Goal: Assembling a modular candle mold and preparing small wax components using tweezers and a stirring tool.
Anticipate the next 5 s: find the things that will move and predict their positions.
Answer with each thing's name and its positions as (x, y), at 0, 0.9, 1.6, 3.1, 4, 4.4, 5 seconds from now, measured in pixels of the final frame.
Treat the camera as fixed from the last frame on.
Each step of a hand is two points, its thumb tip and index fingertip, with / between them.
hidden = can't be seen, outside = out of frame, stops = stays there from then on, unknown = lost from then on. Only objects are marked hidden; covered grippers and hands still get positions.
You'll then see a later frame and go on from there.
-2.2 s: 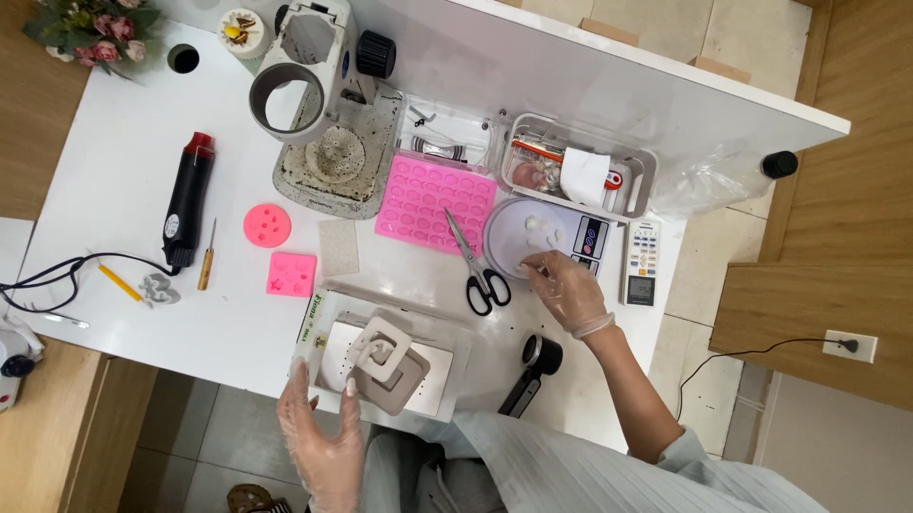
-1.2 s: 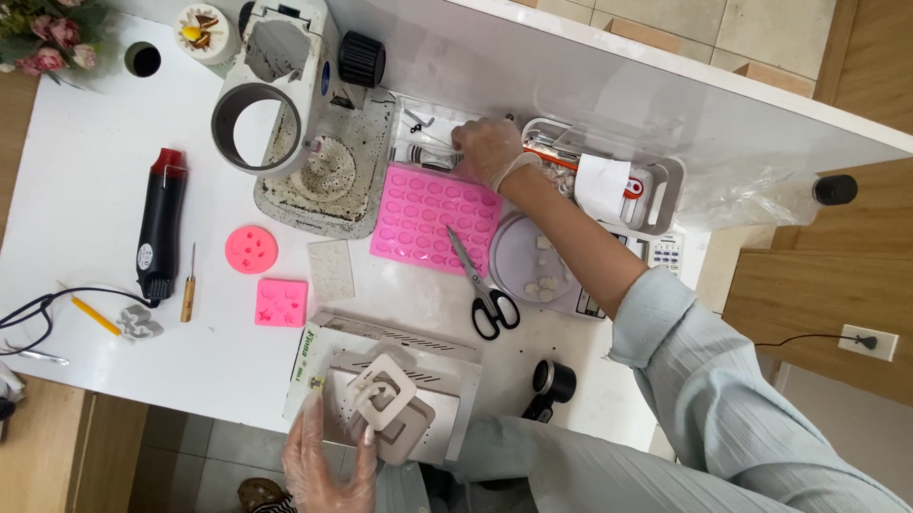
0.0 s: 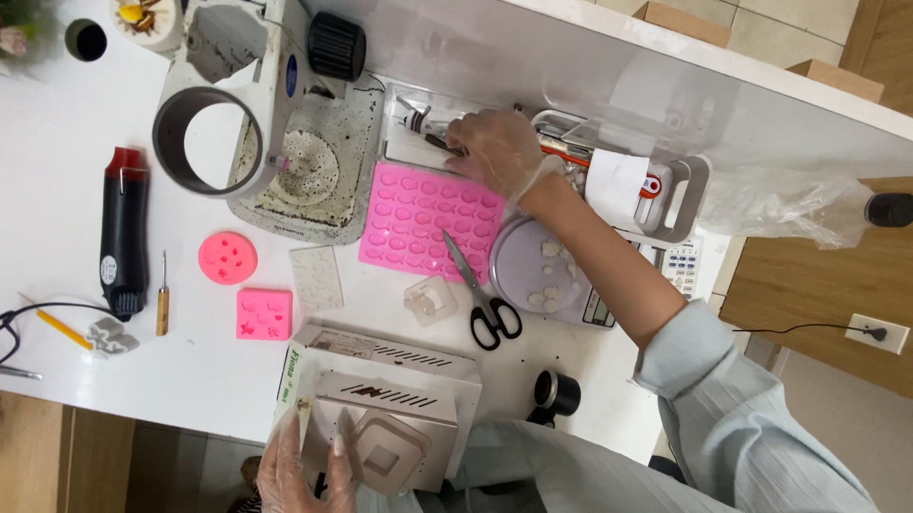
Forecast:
white square frame piece: (429, 301) hidden (449, 286) (402, 436) outside outside outside
taupe square mold base: (385, 453) (385, 453) (385, 453) (385, 453) (385, 453) (385, 453) (395, 476)
curved metal tweezers: (19, 372) (19, 372) (19, 372) (19, 372) outside outside (480, 485)
left hand: (334, 444)/(290, 415) (310, 499)/(258, 494) outside (84, 331)/(71, 349) outside outside (409, 460)/(358, 419)
right hand: (452, 169)/(461, 150) (452, 311)/(427, 280) (439, 304)/(438, 272) (417, 436)/(426, 409) outside outside (472, 429)/(473, 412)

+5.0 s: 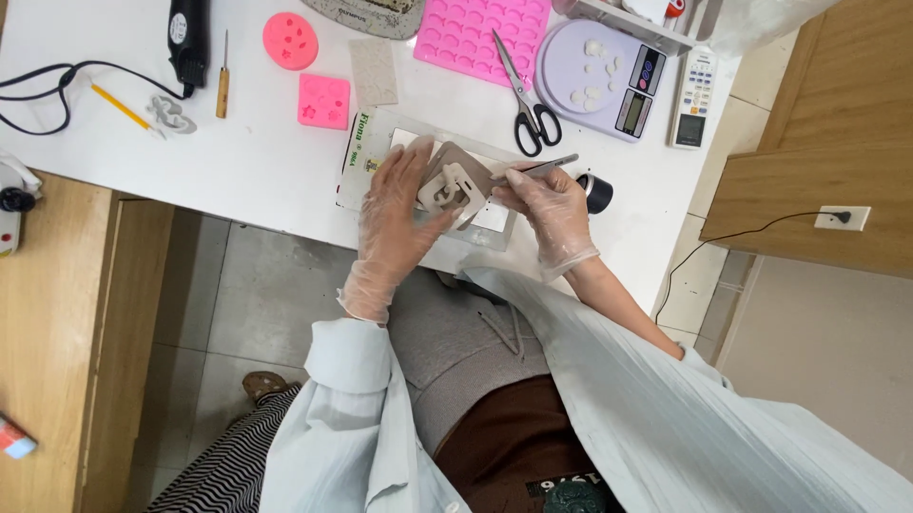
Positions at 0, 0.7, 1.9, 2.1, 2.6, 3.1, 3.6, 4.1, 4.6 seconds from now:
taupe square mold base: (456, 180) (471, 167) (433, 213) stops
curved metal tweezers: (539, 167) (538, 188) (491, 171) (472, 169) (466, 183) stops
left hand: (455, 209)/(421, 137) (422, 189)/(459, 139) (434, 173)/(439, 155) (440, 175)/(442, 158) (444, 178)/(447, 162) (454, 185)/(459, 161) stops
right hand: (515, 174)/(511, 173) (522, 192)/(505, 192) (470, 181)/(474, 167) (467, 176)/(473, 159) (459, 183)/(468, 170) (473, 180)/(478, 169) (475, 185)/(479, 177) (468, 186)/(478, 178) (467, 186)/(476, 176)

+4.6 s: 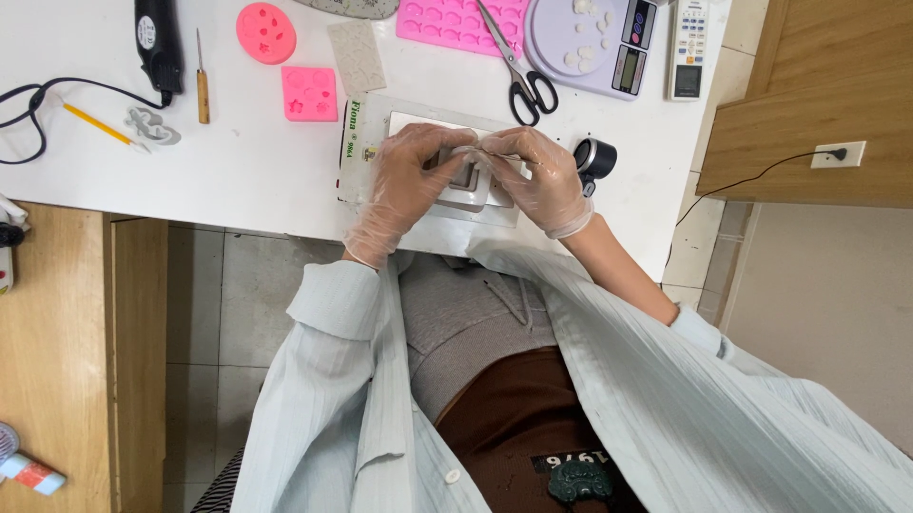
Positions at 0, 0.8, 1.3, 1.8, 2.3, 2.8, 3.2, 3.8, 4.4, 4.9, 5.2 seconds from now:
white square frame piece: (465, 177) (467, 175) (466, 176) (468, 175) (467, 174) (464, 169) (460, 162) (463, 170) (474, 164) (466, 157) (464, 158)
taupe square mold base: (462, 195) (462, 195) (462, 195) (462, 195) (462, 195) (462, 195) (459, 164) (448, 160) (458, 156) (451, 159) (445, 172)
curved metal tweezers: (501, 157) (502, 156) (503, 158) (510, 166) (517, 163) (546, 137) (562, 152) (535, 153) (548, 163) (545, 163) (534, 162)
left hand: (465, 157)/(468, 135) (468, 156)/(471, 136) (469, 154)/(470, 136) (469, 157)/(471, 137) (470, 155)/(477, 135) (471, 171)/(469, 124) (459, 206)/(457, 122) (501, 198)/(420, 131) (469, 219)/(473, 118) (475, 202)/(463, 114) (473, 192)/(464, 128)
right hand: (482, 160)/(493, 148) (486, 159)/(491, 148) (488, 161)/(492, 148) (491, 158)/(498, 159) (495, 155)/(499, 152) (507, 144)/(519, 137) (532, 154)/(539, 150) (506, 160)/(511, 151) (512, 174)/(516, 161) (511, 168)/(520, 159) (500, 169)/(506, 158)

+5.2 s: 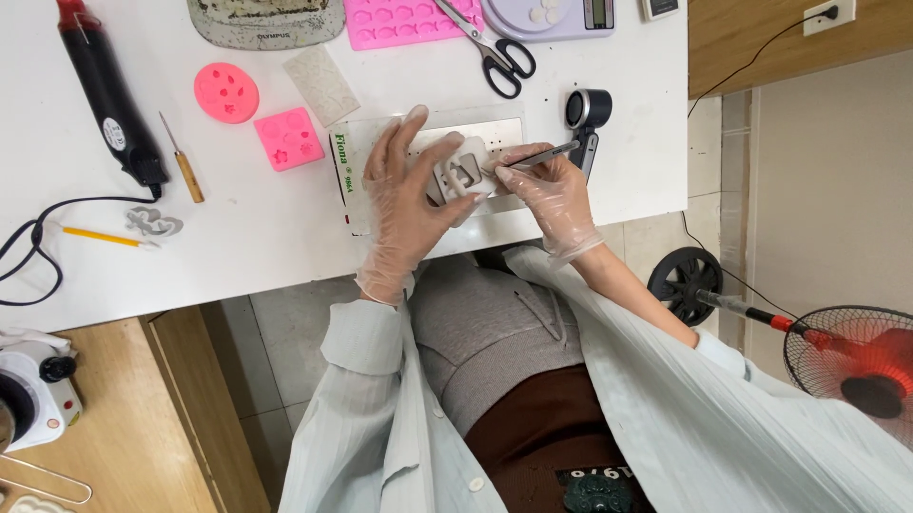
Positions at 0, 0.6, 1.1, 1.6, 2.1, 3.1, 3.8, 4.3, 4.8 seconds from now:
white square frame piece: (465, 172) (459, 177) (465, 185) (469, 183) (469, 185) (454, 193) stops
curved metal tweezers: (539, 155) (529, 162) (530, 164) (532, 161) (529, 142) (482, 179) (486, 183) (490, 184) (490, 193)
left hand: (484, 203)/(458, 143) (471, 207)/(443, 161) (486, 208)/(457, 157) (488, 205)/(433, 160) (482, 201)/(447, 159) (451, 226)/(438, 226) stops
right hand: (505, 172)/(508, 158) (499, 180)/(502, 164) (498, 184)/(500, 169) (500, 179)/(501, 166) (511, 160)/(505, 172) (468, 205)/(459, 185) (473, 210)/(463, 182) (478, 209)/(476, 177) (478, 215)/(470, 189)

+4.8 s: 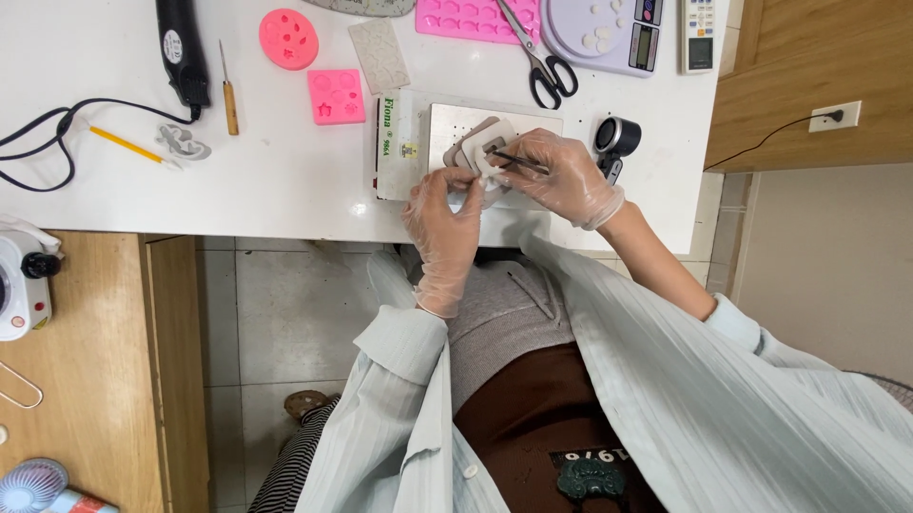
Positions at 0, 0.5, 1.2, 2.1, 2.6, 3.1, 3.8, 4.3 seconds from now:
curved metal tweezers: (519, 161) (526, 157) (519, 138) (571, 141) (567, 144) (565, 148) (553, 156) (547, 165)
left hand: (481, 183)/(468, 182) (509, 200)/(464, 148) (511, 180)/(476, 142) (511, 176)/(488, 133) (511, 176)/(486, 134) (518, 176)/(482, 134) (512, 184)/(482, 137) (510, 186)/(483, 137)
right hand: (503, 180)/(501, 154) (506, 180)/(496, 154) (523, 149)/(507, 172) (551, 142)/(537, 147) (534, 161)/(529, 138) (533, 166)/(529, 152) (523, 175)/(518, 164) (520, 178)/(522, 170)

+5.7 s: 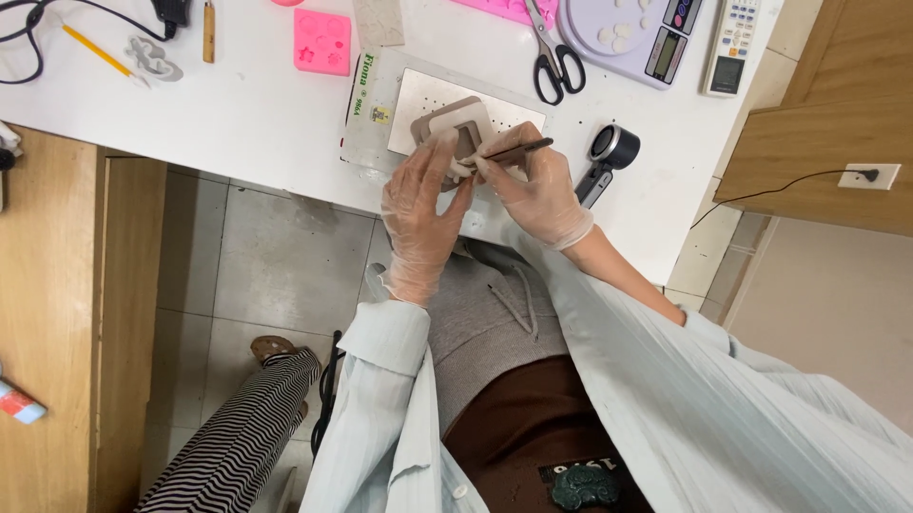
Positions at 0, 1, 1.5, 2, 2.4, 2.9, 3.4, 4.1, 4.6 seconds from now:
white square frame piece: (462, 138) (478, 151) (484, 144) (491, 138) (499, 143) stops
curved metal tweezers: (512, 151) (332, 15) (271, 93) (278, 112) stops
left hand: (470, 180)/(444, 133) (487, 183)/(456, 143) (519, 183)/(491, 134) (509, 179)/(485, 135) (510, 185)/(491, 138) (509, 190)/(499, 139) (508, 190)/(502, 138) (500, 190)/(500, 145) (506, 186)/(491, 142)
right hand: (482, 163)/(490, 152) (371, 37)/(382, 36) (311, 89)/(313, 87) (447, 14)/(439, 0) (526, 182)/(512, 162) (515, 178)/(509, 161) (511, 181)/(515, 170) (510, 180)/(523, 173) (514, 174)/(507, 150)

